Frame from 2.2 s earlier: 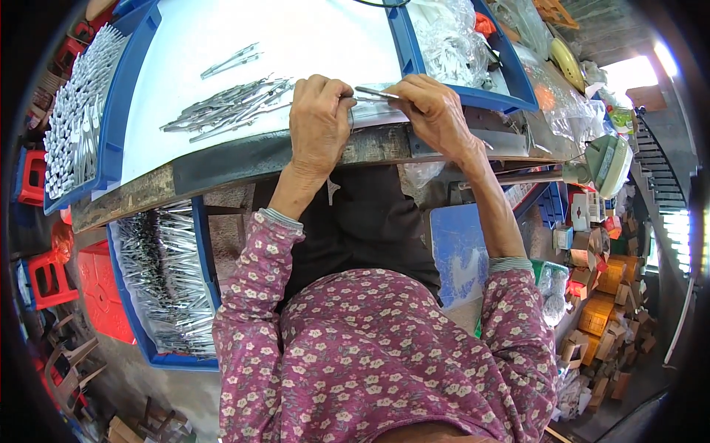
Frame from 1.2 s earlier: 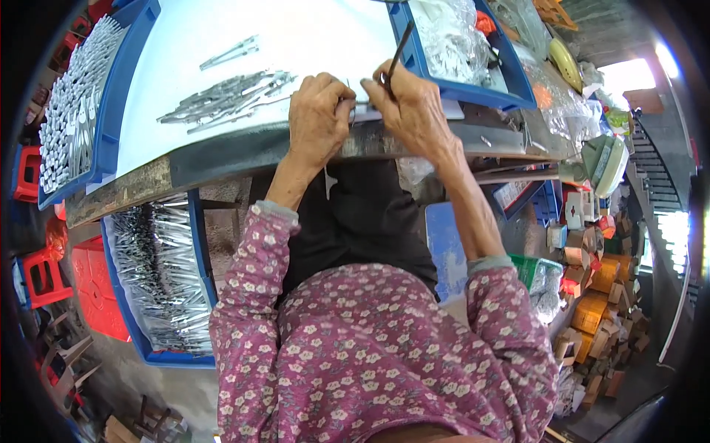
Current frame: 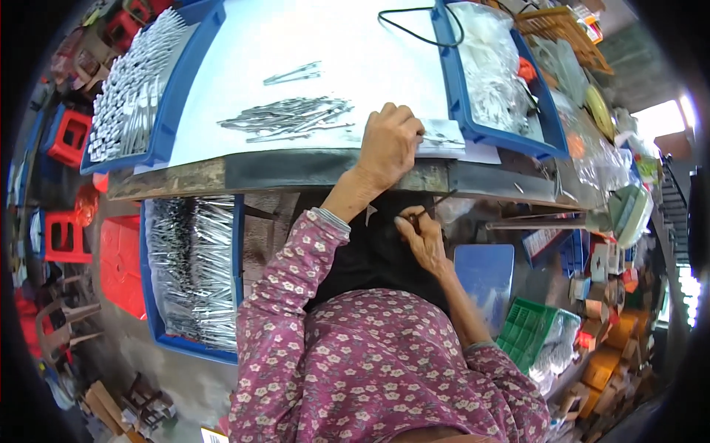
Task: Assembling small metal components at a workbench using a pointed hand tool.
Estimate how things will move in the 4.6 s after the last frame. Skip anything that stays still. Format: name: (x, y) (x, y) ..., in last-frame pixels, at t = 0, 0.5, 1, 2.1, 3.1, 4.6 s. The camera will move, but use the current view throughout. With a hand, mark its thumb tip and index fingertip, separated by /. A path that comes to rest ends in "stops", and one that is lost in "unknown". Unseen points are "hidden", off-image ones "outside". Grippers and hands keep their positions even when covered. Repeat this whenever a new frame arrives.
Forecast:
pointed metal tool with dark handle: (430, 206) (420, 215) (417, 215) (415, 217) (413, 217) (406, 223)
slender metal component: (427, 138) (292, 71) hidden hidden hidden hidden
left hand: (415, 137)/(415, 132) (283, 76)/(284, 74) (307, 80)/(312, 76) (478, 373)/(512, 432) (478, 409)/outside (299, 127)/(298, 120)
right hand: (399, 220)/(404, 217) (392, 224)/(397, 220) (391, 224)/(396, 220) (391, 220)/(397, 215) (389, 220)/(395, 215) (386, 227)/(392, 221)

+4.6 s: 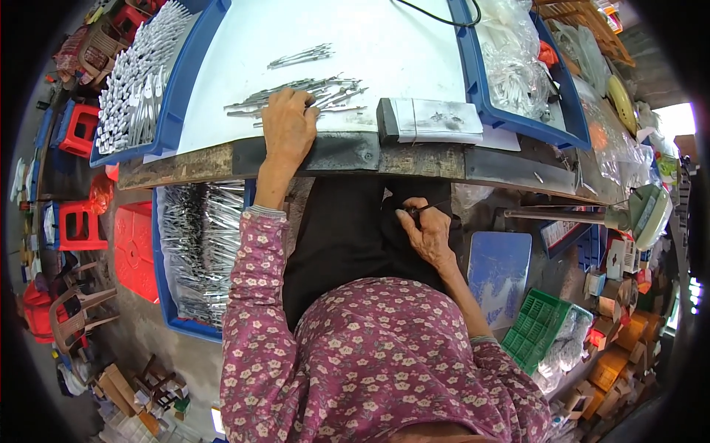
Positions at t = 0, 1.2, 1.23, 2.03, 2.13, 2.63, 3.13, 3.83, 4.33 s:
pointed metal tool with dark handle: (422, 209) (534, 83) (531, 82) (512, 72) (514, 71) (514, 73) (531, 77) (437, 195) (431, 193)
slender metal component: hidden (320, 105) (319, 105) (363, 134) (363, 136) (386, 148) (411, 165) (408, 155) (406, 153)
left hand: (311, 109)/(310, 102) (305, 107)/(306, 100) (303, 107)/(304, 100) (330, 141)/(332, 135) (334, 142)/(335, 136) (357, 148)/(359, 141) (389, 158)/(391, 149) (402, 144)/(408, 148) (403, 143)/(409, 150)
right hand: (401, 213)/(407, 206) (533, 107)/(530, 100) (531, 104)/(528, 98) (517, 92)/(508, 80) (518, 92)/(510, 78) (518, 93)/(517, 87) (521, 100)/(516, 90) (448, 192)/(438, 169) (446, 189)/(430, 165)

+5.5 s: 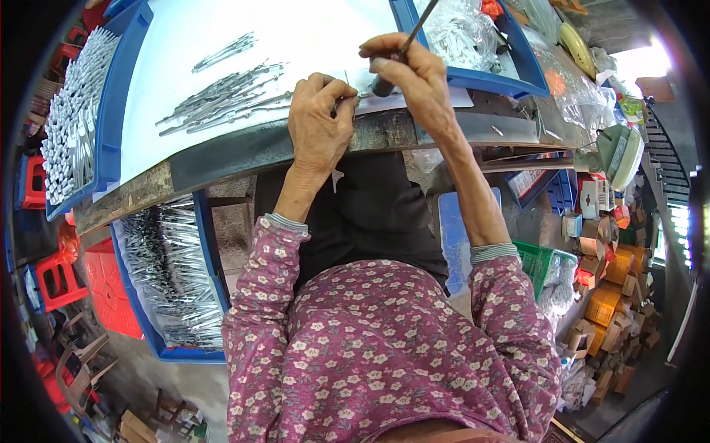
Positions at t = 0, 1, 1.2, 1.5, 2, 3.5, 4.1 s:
pointed metal tool with dark handle: (405, 47) (435, 62) (469, 73) (503, 83) (446, 30) (451, 39) (459, 33)
slender metal component: (357, 97) (365, 97) (368, 95) (382, 93) (384, 86) (224, 60) (223, 57)
left hand: (352, 101)/(350, 98) (354, 100)/(352, 99) (352, 98)/(351, 95) (363, 97)/(360, 91) (360, 96)/(361, 90) (216, 68)/(216, 67) (203, 84)/(203, 79)
right hand: (379, 61)/(371, 49) (398, 77)/(409, 70) (433, 70)/(439, 73) (475, 78)/(478, 81) (456, 50)/(457, 46) (460, 51)/(464, 47) (463, 54)/(468, 51)

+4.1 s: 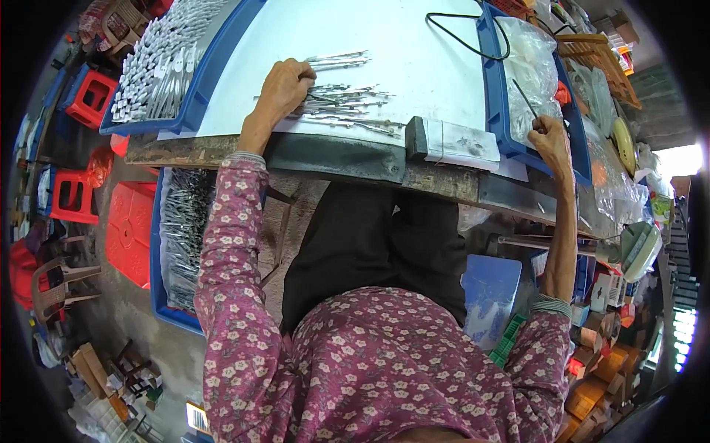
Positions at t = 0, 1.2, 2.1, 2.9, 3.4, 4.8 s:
pointed metal tool with dark handle: (534, 113) (517, 139) (490, 187) (462, 239) (464, 234) (500, 124)
slender metal component: hidden (321, 90) (447, 166) (436, 194) (438, 194) (448, 151)
small white sleeve: hidden (496, 135) (466, 168) (445, 195) (447, 196) hidden
left hand: (309, 80)/(309, 76) (307, 81)/(308, 76) (443, 178)/(452, 165) (445, 205)/(473, 170) (445, 204)/(475, 170) (442, 150)/(440, 149)
right hand: (533, 133)/(537, 131) (496, 148)/(492, 135) (480, 182)/(482, 170) (467, 217)/(461, 204) (468, 216)/(460, 203) (472, 136)/(480, 126)

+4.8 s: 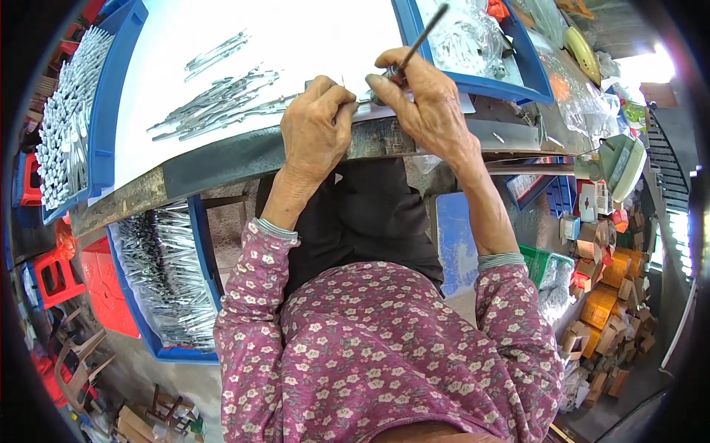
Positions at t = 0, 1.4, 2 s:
pointed metal tool with dark handle: (409, 55) (498, 93) (446, 32)
slender metal component: (361, 103) (385, 95) (368, 91)
left hand: (354, 105)/(350, 105) (368, 99)/(367, 92) (350, 99)/(349, 95)
right hand: (377, 80)/(386, 65) (463, 87)/(472, 88) (460, 47)/(458, 44)

